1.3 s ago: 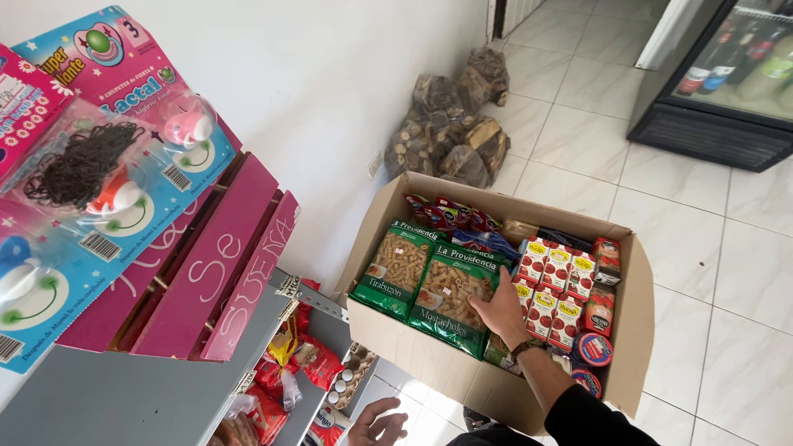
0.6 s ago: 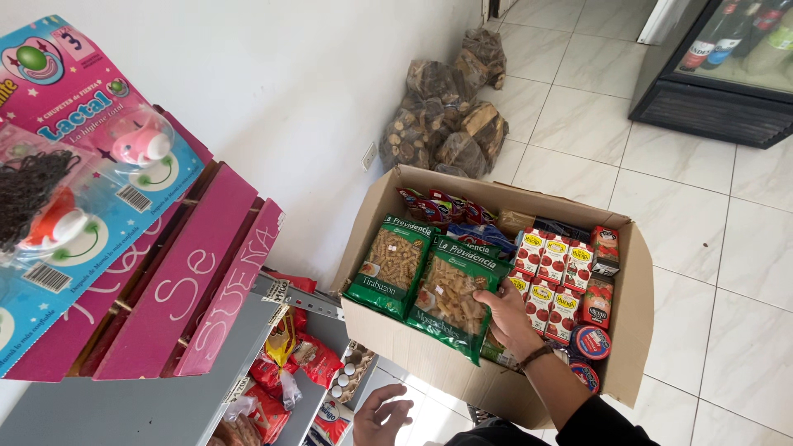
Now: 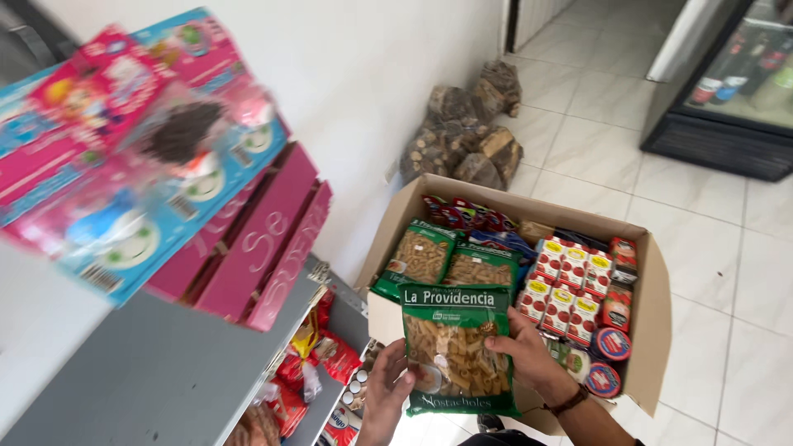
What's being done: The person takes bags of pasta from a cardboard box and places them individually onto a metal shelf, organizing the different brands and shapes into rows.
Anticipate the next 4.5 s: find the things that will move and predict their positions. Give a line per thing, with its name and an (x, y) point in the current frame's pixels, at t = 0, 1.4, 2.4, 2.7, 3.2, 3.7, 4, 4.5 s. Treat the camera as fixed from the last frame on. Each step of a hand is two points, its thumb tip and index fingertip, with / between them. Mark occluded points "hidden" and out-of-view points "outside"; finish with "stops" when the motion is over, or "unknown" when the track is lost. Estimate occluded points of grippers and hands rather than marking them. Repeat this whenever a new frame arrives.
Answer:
green La Providencia Mostacholes pasta bag: (457, 349) outside outside outside outside outside outside outside
left hand: (408, 372)/(404, 343) outside outside outside outside outside outside outside
right hand: (483, 339)/(484, 305) outside/(329, 434) outside (287, 442)/(285, 435) (260, 411)/(255, 412) outside/(273, 406) outside/(283, 427) outside

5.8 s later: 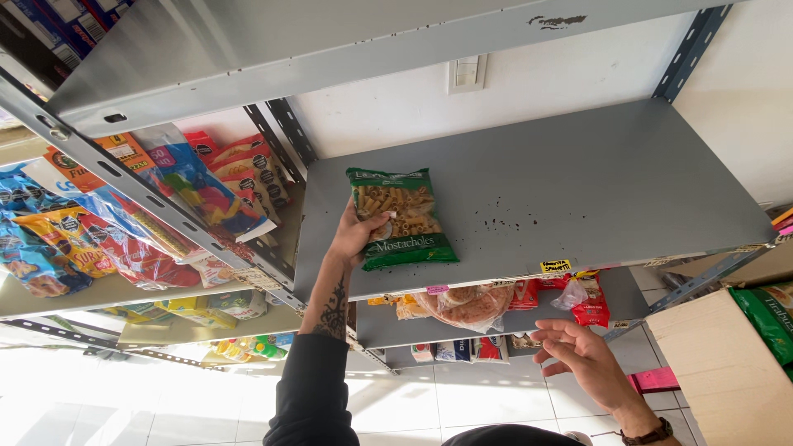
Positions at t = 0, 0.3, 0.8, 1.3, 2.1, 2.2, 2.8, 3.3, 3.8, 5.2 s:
green La Providencia Mostacholes pasta bag: (398, 218) (390, 223) (391, 226) (394, 228) (401, 222) (394, 223) (456, 209) (632, 202) (655, 202) (643, 200)
left hand: (389, 212)/(376, 196) (381, 219)/(370, 203) (421, 227)/(404, 195) (430, 234)/(411, 200) (430, 228)/(411, 196) (427, 229)/(406, 197) (496, 214)/(466, 183) (692, 214)/(641, 174) (675, 178)/(644, 155) outside
right hand: (547, 341)/(535, 326) (540, 344)/(528, 327) (524, 344)/(513, 328) (524, 348)/(511, 333) (540, 371)/(527, 359) (548, 371)/(535, 359) (582, 374)/(568, 362) (660, 372)/(641, 363) (694, 376)/(673, 363) outside

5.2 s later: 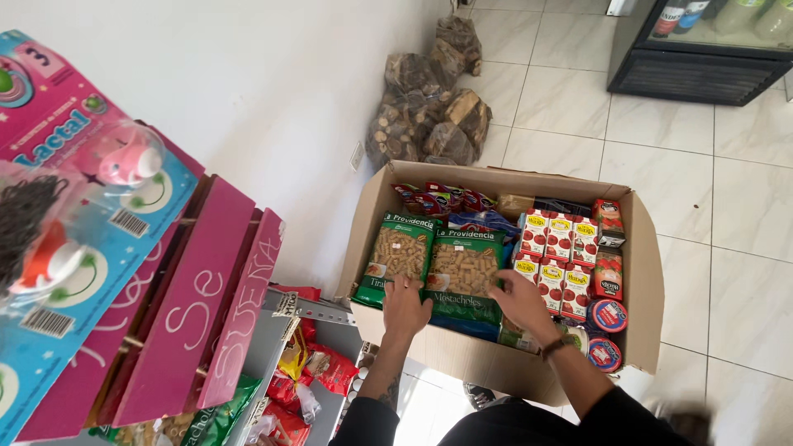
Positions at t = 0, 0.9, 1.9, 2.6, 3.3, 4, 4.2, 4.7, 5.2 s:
green La Providencia Mostacholes pasta bag: (174, 425) (174, 425) (174, 425) (174, 425) (174, 425) (174, 425) (174, 425) (174, 425) outside
green La Providencia Mostacholes pasta bag: (466, 275) (462, 274) (396, 393) outside outside outside (151, 441) (160, 427) (126, 443)
left hand: (432, 301)/(422, 289) (420, 310)/(420, 293) (367, 406)/(361, 365) outside outside outside outside (120, 440)/(117, 445) outside
right hand: (488, 286)/(491, 277) (465, 265)/(495, 242) (407, 375)/(401, 317) outside outside/(137, 428) (211, 402)/(193, 375) (222, 398)/(210, 372) (173, 386)/(202, 340) (168, 391)/(176, 344)

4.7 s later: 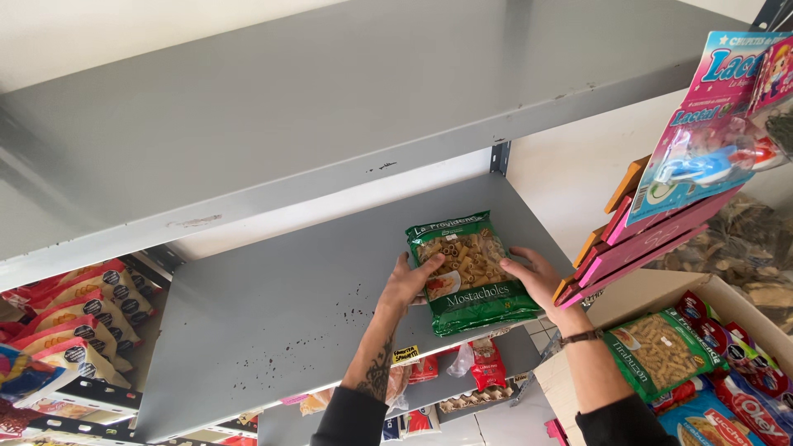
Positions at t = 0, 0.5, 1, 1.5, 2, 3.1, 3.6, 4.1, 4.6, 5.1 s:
green La Providencia Mostacholes pasta bag: (478, 320) (474, 307) (468, 275) (460, 235) (457, 225) stops
green La Providencia Mostacholes pasta bag: (467, 269) (461, 258) (461, 252) (454, 220) (451, 210) stops
left hand: (445, 253)/(407, 253) (460, 261)/(403, 243) (492, 302)/(500, 260) (476, 265)/(482, 222) (470, 248)/(473, 203) (454, 203)/(458, 186) (472, 243)/(476, 201) (511, 357)/(512, 339) outside outside
right hand: (500, 256)/(512, 249) (490, 256)/(501, 236) (512, 301)/(513, 274) (519, 310)/(523, 282) (517, 313)/(518, 287) (514, 314)/(514, 290) (514, 317)/(513, 292) (555, 404)/(548, 383) outside outside

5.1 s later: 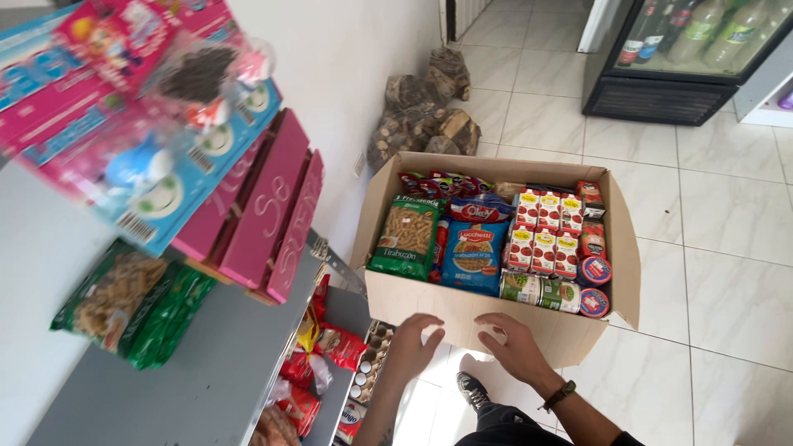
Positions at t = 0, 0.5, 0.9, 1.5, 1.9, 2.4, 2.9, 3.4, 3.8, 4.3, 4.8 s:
green La Providencia Mostacholes pasta bag: (146, 310) (146, 310) (146, 310) (146, 310) (146, 310) (146, 310) (146, 310) (136, 319) (145, 307) (160, 284) (153, 291)
green La Providencia Mostacholes pasta bag: (130, 301) (130, 301) (130, 301) (130, 301) (130, 301) (130, 301) (130, 301) (112, 316) (124, 304) (144, 280) (136, 283)
green La Providencia Tirabuzón pasta bag: (406, 235) (406, 235) (408, 234) (432, 253) (439, 288) (386, 374) (270, 444) outside outside (143, 418) (133, 359)
left hand: (443, 331)/(445, 326) (432, 259)/(429, 254) (414, 246)/(382, 234) (423, 241)/(414, 249) (430, 295)/(411, 274) (379, 393)/(355, 358) outside outside outside (191, 413)/(134, 403) (169, 354)/(123, 343)
right hand: (479, 334)/(472, 326) (472, 269)/(471, 259) (424, 256)/(432, 251) (443, 263)/(445, 238) (455, 298)/(459, 264) (398, 374)/(391, 316) (282, 435)/(265, 369) (175, 370)/(137, 351) (176, 361)/(126, 351) (179, 332)/(141, 320) (190, 333)/(147, 321)

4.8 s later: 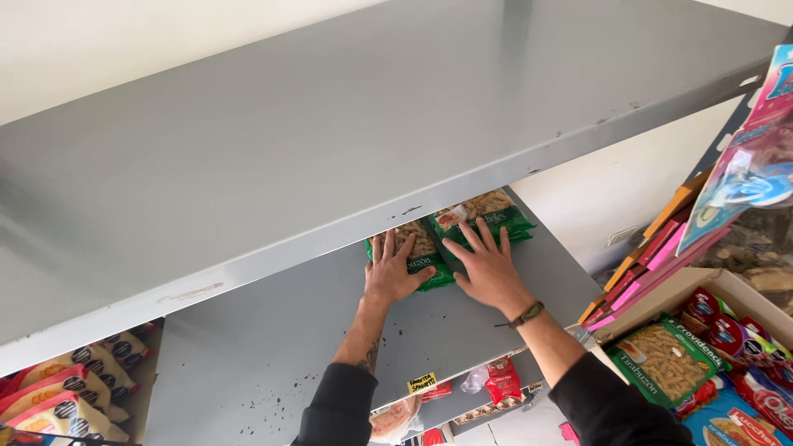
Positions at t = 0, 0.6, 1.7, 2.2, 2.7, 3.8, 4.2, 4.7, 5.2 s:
green La Providencia Tirabuzón pasta bag: (667, 362) (667, 362) (667, 362) (667, 362) (667, 362) (676, 377) (698, 397) (712, 425) outside
left hand: (437, 272)/(412, 238) (445, 274)/(423, 245) outside outside (667, 421)/(668, 415) (684, 382)/(640, 352) (710, 396)/(667, 380) (695, 424)/(677, 408) outside/(628, 436)
right hand: (457, 271)/(444, 240) (472, 363)/(466, 336) outside outside (689, 439)/(686, 428) (688, 397)/(692, 402) (719, 412)/(718, 409) outside/(742, 435) outside

